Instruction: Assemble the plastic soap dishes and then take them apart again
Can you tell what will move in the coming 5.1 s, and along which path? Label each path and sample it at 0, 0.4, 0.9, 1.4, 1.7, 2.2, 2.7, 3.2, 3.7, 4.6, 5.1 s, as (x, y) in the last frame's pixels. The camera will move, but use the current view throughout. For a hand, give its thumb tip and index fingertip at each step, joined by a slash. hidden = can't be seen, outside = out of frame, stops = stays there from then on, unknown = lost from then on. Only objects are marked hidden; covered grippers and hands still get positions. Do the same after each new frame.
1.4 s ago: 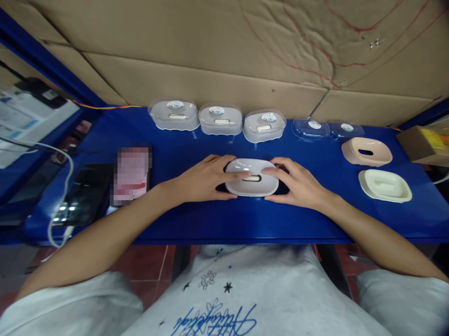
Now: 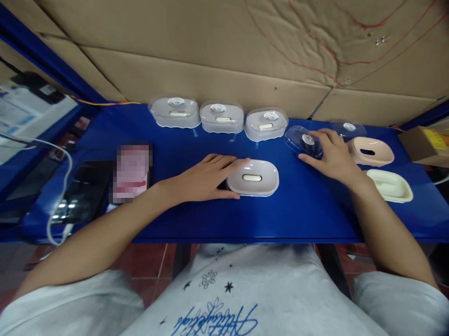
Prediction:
grey oval soap dish: (253, 177) (254, 177) (254, 176) (253, 177) (254, 177) (254, 176) (274, 159) (273, 147) (282, 148) (307, 128) (307, 128)
clear lid with sticker: (304, 142) (305, 139) (259, 174) (254, 173) (255, 172) (255, 172) (275, 153) (274, 142) (284, 142) (309, 121) (309, 121)
left hand: (238, 196)/(250, 162) (240, 196)/(245, 152) (240, 197)/(244, 146) (240, 197)/(247, 149) (240, 197)/(245, 150) (240, 197)/(245, 153) (240, 192)/(247, 156) (239, 192)/(248, 159) (239, 192)/(247, 162) (239, 192)/(246, 166) (238, 192)/(246, 166)
right hand: (300, 155)/(308, 132) (300, 148)/(311, 129) (266, 198)/(262, 165) (259, 197)/(253, 166) (258, 196)/(251, 166) (258, 198)/(252, 165) (278, 174)/(275, 146) (274, 160)/(273, 136) (284, 160)/(284, 137) (318, 135)/(324, 121) (325, 143)/(335, 129)

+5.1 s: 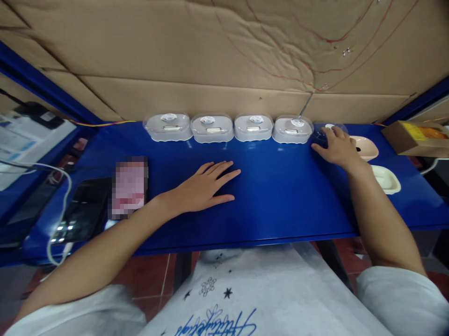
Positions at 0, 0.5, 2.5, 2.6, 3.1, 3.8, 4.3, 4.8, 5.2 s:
peach slotted soap dish shell: (364, 147) (352, 148) hidden (285, 177) (285, 170) (278, 166) (259, 177) (251, 181) (249, 181)
cream soap dish base: (384, 179) (375, 180) (245, 198) (244, 199) (242, 196) (241, 186) (235, 192) (225, 191) hidden
left hand: (233, 198)/(239, 172) (233, 198)/(239, 173) (230, 212)/(231, 209) (229, 213)/(235, 207) (233, 212)/(245, 185) (235, 203)/(243, 173) (236, 205)/(244, 162) stops
right hand: (313, 144)/(322, 129) (348, 152)/(351, 158) unknown

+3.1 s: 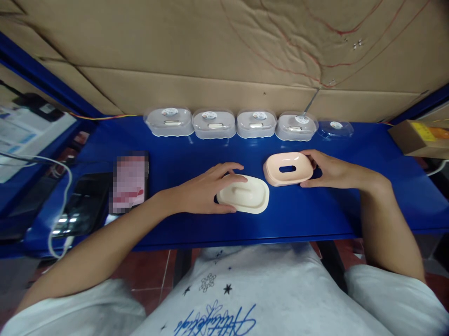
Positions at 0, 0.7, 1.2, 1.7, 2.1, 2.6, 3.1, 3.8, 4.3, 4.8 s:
peach slotted soap dish shell: (288, 169) (282, 164) (262, 176) (253, 179) (252, 180) stops
cream soap dish base: (244, 194) (242, 184) (237, 190) (227, 189) hidden hidden hidden hidden hidden hidden
left hand: (234, 210)/(247, 183) (236, 201)/(245, 171) (237, 203)/(246, 160) (237, 207)/(245, 159) (237, 204)/(244, 162) (235, 201)/(244, 168) (234, 201)/(243, 167) (233, 202)/(248, 176) (233, 202)/(249, 179) (233, 201)/(250, 179)
right hand: (301, 186)/(293, 157) (294, 185)/(288, 150) (275, 195)/(268, 160) (265, 199)/(260, 163) (263, 198)/(263, 164) (263, 198)/(262, 163) (262, 199)/(261, 160) (262, 200)/(259, 161) (313, 135)/(307, 137) (322, 137)/(328, 129)

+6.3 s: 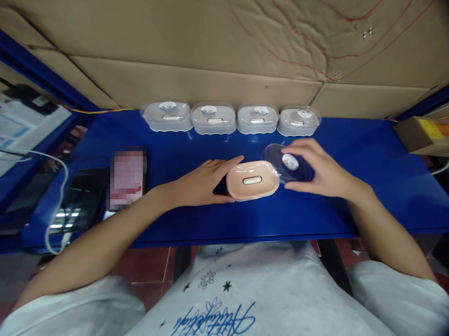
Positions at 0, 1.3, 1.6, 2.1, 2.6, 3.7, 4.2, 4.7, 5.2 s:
clear lid with sticker: (287, 164) (257, 183) (257, 183) (257, 182) (256, 182) (351, 133) (337, 122) (338, 120) (344, 120)
peach slotted soap dish shell: (253, 180) (256, 186) (256, 185) (257, 185) (256, 185) (347, 137) (334, 126) (335, 125) (342, 127)
left hand: (237, 201)/(243, 158) (240, 204)/(245, 157) (240, 204)/(246, 162) (240, 204)/(246, 161) (241, 204)/(246, 160) (238, 203)/(248, 170) (238, 203)/(248, 172) (237, 203)/(248, 173) (227, 157)/(223, 136)
right hand: (286, 188)/(279, 152) (261, 205)/(250, 172) (262, 204)/(249, 175) (260, 205)/(246, 177) (258, 204)/(245, 174) (357, 139)/(349, 129) (338, 139)/(333, 119) (320, 142)/(327, 114) (314, 139)/(307, 119)

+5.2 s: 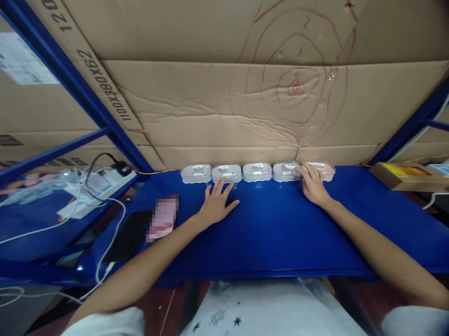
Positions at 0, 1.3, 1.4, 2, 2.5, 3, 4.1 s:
grey slotted soap dish shell: (196, 175) (196, 175) (196, 175) (196, 175) (196, 175) (199, 176) (198, 195)
clear lid with sticker: (196, 170) (196, 170) (196, 170) (196, 170) (196, 170) (198, 170) (197, 189)
left hand: (237, 200)/(234, 184) (234, 199)/(232, 187) (234, 199)/(232, 186) (234, 200)/(233, 188) (234, 201)/(233, 189) (200, 183)/(196, 168) (197, 202)/(196, 186)
right hand: (304, 182)/(295, 169) (263, 190)/(256, 181) (264, 191)/(257, 180) (264, 191)/(258, 185) stops

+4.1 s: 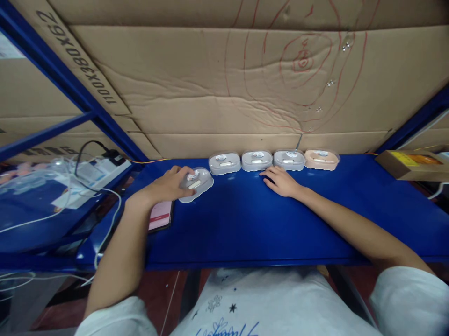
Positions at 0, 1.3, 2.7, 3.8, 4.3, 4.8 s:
grey slotted soap dish shell: (195, 185) (242, 210) (245, 211) (248, 209) (253, 199) (248, 196)
clear lid with sticker: (194, 178) (253, 179) (248, 179) stops
cream soap dish base: hidden hidden hidden (249, 222) (242, 216) (247, 245)
left hand: (194, 191)/(193, 176) (231, 230)/(236, 178) (234, 229)/(246, 196) (242, 230)/(247, 192) (232, 231)/(240, 185) (230, 270)/(253, 229)
right hand: (264, 180)/(258, 176) (259, 188)/(256, 176) (254, 220)/(246, 205) (256, 222)/(246, 205) (261, 218)/(252, 199) (254, 215)/(248, 197)

